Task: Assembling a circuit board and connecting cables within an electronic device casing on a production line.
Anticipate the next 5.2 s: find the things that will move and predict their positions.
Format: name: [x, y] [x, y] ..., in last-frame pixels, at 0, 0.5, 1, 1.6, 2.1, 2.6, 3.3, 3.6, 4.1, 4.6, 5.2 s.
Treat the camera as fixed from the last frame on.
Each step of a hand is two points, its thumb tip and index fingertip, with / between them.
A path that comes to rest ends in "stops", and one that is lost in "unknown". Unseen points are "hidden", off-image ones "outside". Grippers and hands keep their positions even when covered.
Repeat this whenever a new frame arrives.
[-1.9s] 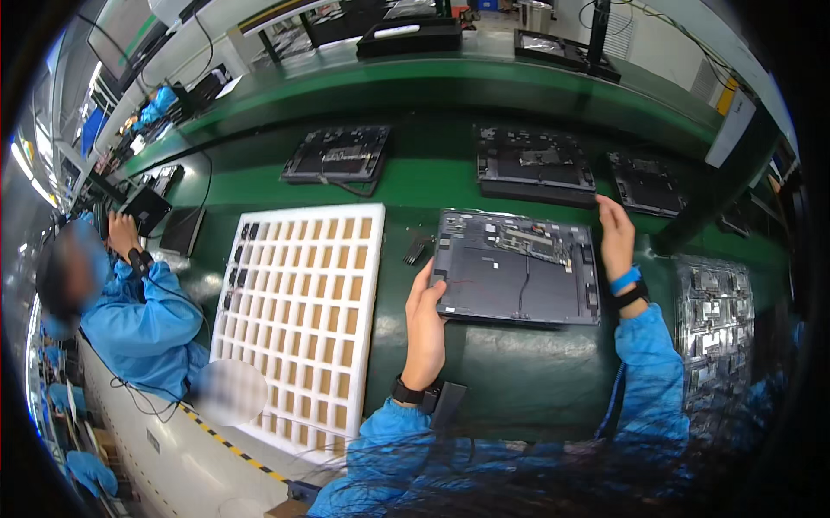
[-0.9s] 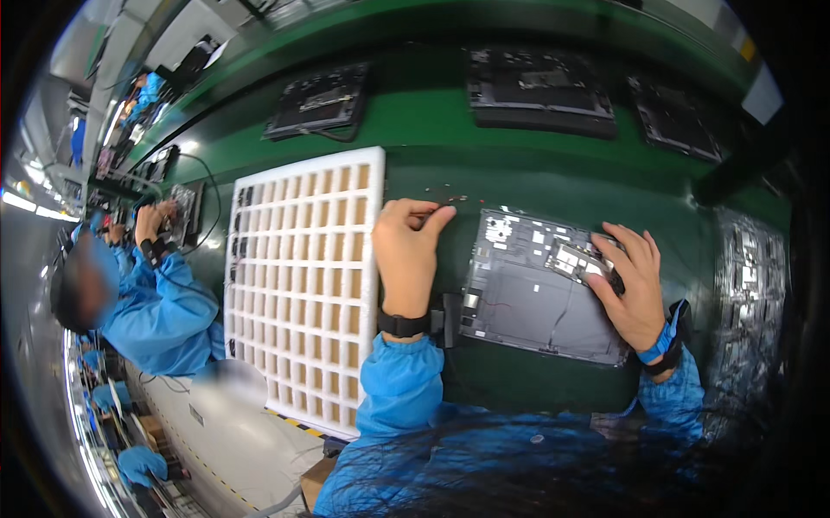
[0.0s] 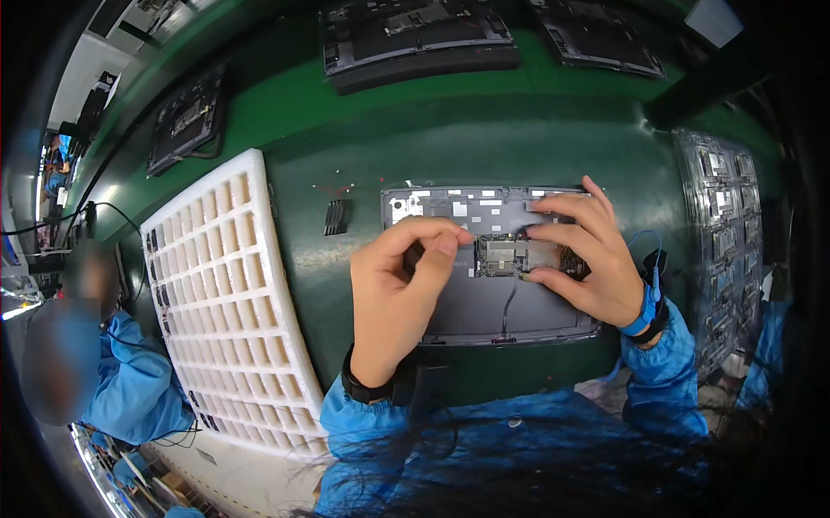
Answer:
blue and silver circuit board: [524, 256] [531, 257] [537, 247] [550, 234] [547, 238] [549, 243] [546, 246] [552, 230] [550, 225] [551, 232] [551, 233]
small black wired speaker modules: [412, 256] [427, 269] [416, 271] [439, 278] [447, 276] hidden hidden hidden [456, 264] [445, 286] [452, 284]
left hand: [449, 230]/[459, 229] [474, 249]/[476, 245] [467, 250]/[465, 239] [483, 256]/[486, 243] [478, 255]/[478, 246] [487, 271]/[487, 265] [480, 275]/[483, 272] [476, 274]/[478, 255] [483, 330]/[483, 321] [478, 266]/[474, 259] [483, 263]/[473, 260]
right hand: [542, 280]/[539, 240] [552, 279]/[558, 234] [557, 270]/[565, 236] [577, 248]/[582, 214] [573, 253]/[581, 224] [577, 250]/[581, 221] [570, 259]/[578, 231] [576, 246]/[585, 216] stops

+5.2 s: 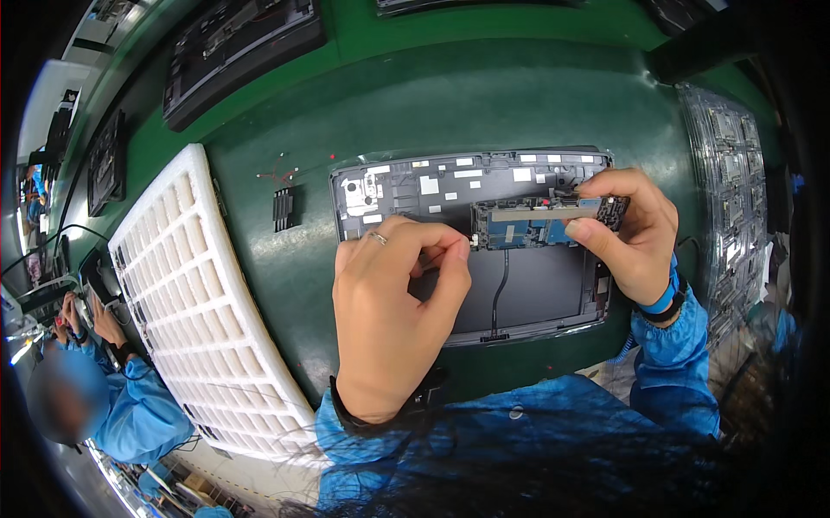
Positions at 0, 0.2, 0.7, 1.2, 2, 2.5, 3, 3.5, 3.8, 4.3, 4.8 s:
gray tablet casing: [473, 249] [473, 249] [473, 249] [473, 249] [473, 249] [473, 249] [473, 249] [473, 249] [473, 249] [473, 249] [485, 266]
blue and silver circuit board: [545, 221] [542, 220] [544, 219] [543, 219] [544, 217] [547, 217] [544, 232] [542, 237] [543, 240] [541, 231] outside
small black wired speaker modules: [423, 281] [424, 279] [424, 278] [429, 274] [430, 273] [423, 274] hidden hidden hidden hidden [421, 263]
left hand: [459, 252]/[447, 249] [457, 246]/[446, 248] [456, 245]/[446, 243] [454, 245]/[447, 242] [458, 245]/[452, 237] [461, 243]/[453, 236] [463, 263]/[454, 259] [460, 265]/[455, 265] [464, 267]/[457, 268] [446, 255]/[440, 244] [309, 61]/[242, 22]
right hand: [570, 232]/[577, 190] [566, 234]/[575, 190] [568, 230]/[576, 187] [567, 228]/[575, 187] [572, 227]/[576, 184] [576, 222]/[578, 182] [576, 231]/[576, 193] [572, 237]/[572, 201] [572, 237]/[572, 203] [564, 228]/[565, 196] [545, 323]/[544, 278]

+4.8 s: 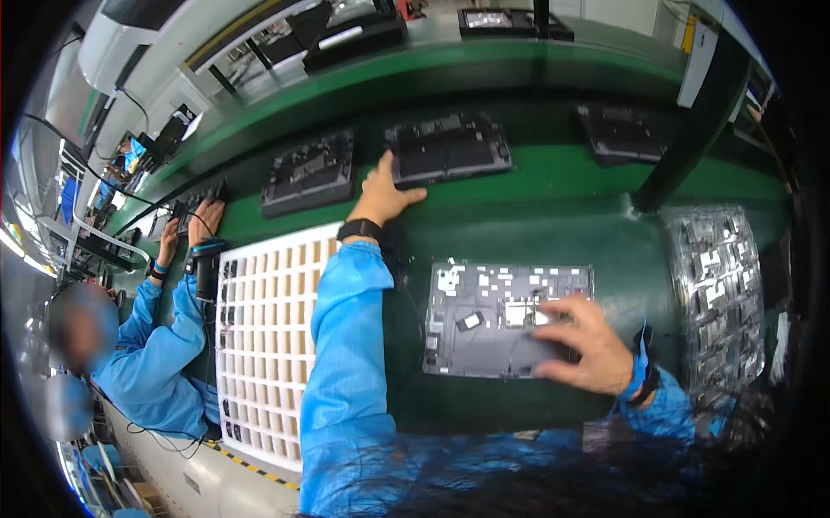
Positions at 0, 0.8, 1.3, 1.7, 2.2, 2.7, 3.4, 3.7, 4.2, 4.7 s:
gray tablet casing: [506, 320] [504, 170] [483, 160] stops
gray tablet casing: [447, 146] [469, 125] [517, 275] [522, 298] [526, 306] stops
blue and silver circuit board: hidden hidden [533, 239] [538, 261] [537, 270] [537, 296] [554, 297] stops
small black wired speaker modules: hidden hidden [400, 269] [409, 272] [398, 264] [468, 284] [467, 298] hidden hidden hidden
left hand: [418, 195]/[380, 151] [405, 161]/[399, 155] [459, 310]/[441, 267] [412, 277]/[400, 264] [416, 248]/[413, 249] [493, 279]/[495, 275] [502, 290]/[499, 288] [503, 296]/[502, 288] [505, 300]/[504, 293] [505, 302]/[505, 292]
right hand: [543, 370]/[541, 335] [518, 195]/[515, 172] [584, 204]/[579, 191] [569, 252]/[573, 235] [550, 269]/[551, 249] [554, 293]/[553, 281] [562, 305]/[561, 280] stops

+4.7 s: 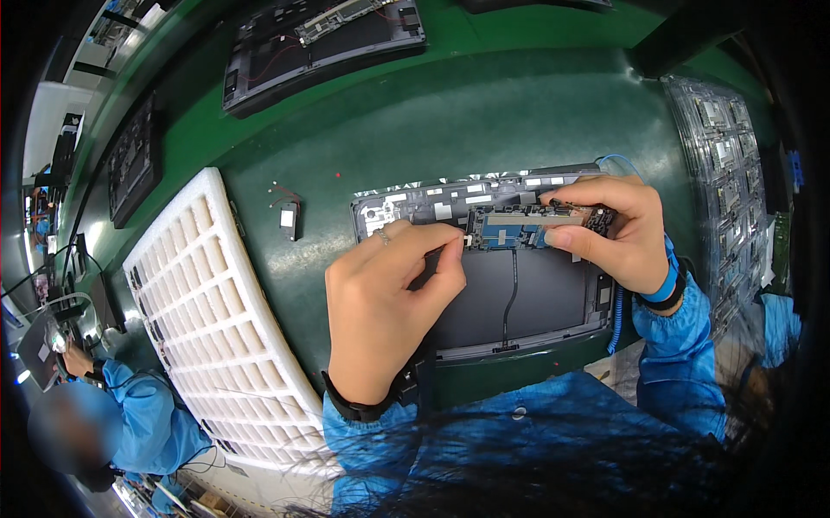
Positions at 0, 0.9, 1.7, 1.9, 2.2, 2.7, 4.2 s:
blue and silver circuit board: [537, 228] [540, 231] [539, 243] [540, 242] [540, 241] [586, 198] [563, 211]
small black wired speaker modules: hidden hidden hidden hidden hidden [508, 211] [479, 205]
left hand: [449, 250]/[445, 233] [450, 251]/[446, 239] [459, 267]/[459, 260] [461, 266]/[462, 260] [462, 263]/[461, 259] [392, 232]/[378, 222] [431, 235]/[416, 236]
right hand: [554, 241]/[545, 197] [558, 244]/[548, 202] [559, 246]/[546, 215] [558, 243]/[547, 214] [558, 244]/[546, 214] [605, 208]/[601, 168] [577, 221]/[572, 183]

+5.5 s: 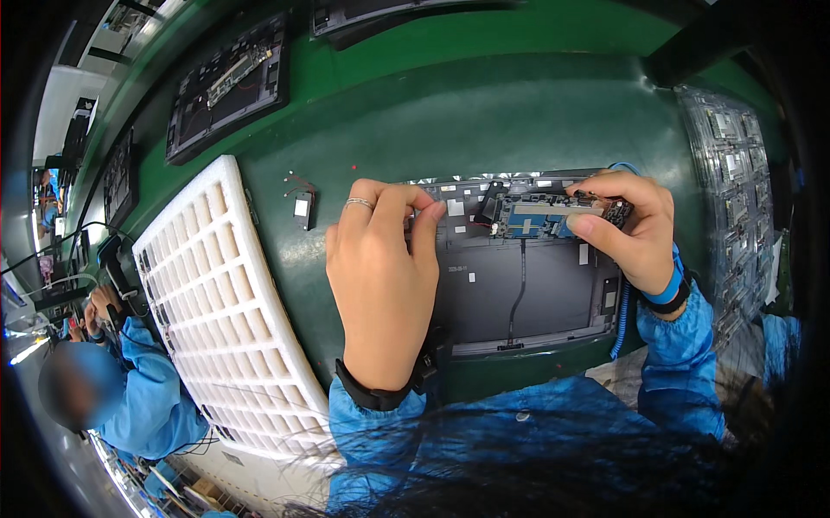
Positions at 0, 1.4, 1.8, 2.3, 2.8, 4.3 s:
left hand: [427, 212]/[414, 209] [448, 269]/[434, 275] [452, 238]/[452, 229] [474, 243]/[469, 239] [480, 240]/[474, 236] [479, 248]/[472, 239]

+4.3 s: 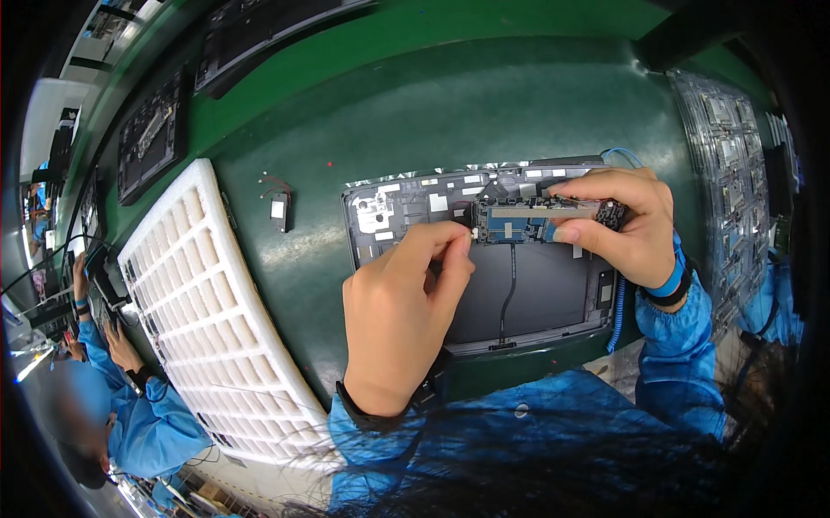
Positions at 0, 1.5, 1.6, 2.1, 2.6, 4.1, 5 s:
gray tablet casing: [481, 260] [481, 260] [481, 260] [481, 260] [483, 267] outside outside
gray tablet casing: [275, 32] [275, 32] [275, 32] [275, 32] [275, 32] [441, 90] [496, 177]
blue and silver circuit board: [545, 220] [543, 242] [548, 248] [554, 263] outside stops
left hand: [458, 246]/[450, 237] [461, 258]/[462, 261] [461, 257]/[463, 260] [418, 239]/[392, 210] [241, 113]/[170, 105] [352, 174]/[346, 146] [281, 202]/[276, 196]
right hand: [560, 232]/[554, 188] [559, 239]/[549, 205] [557, 239]/[549, 205] [547, 242]/[537, 198] [520, 357]/[474, 339] [623, 75]/[616, 35] [662, 199]/[672, 183]

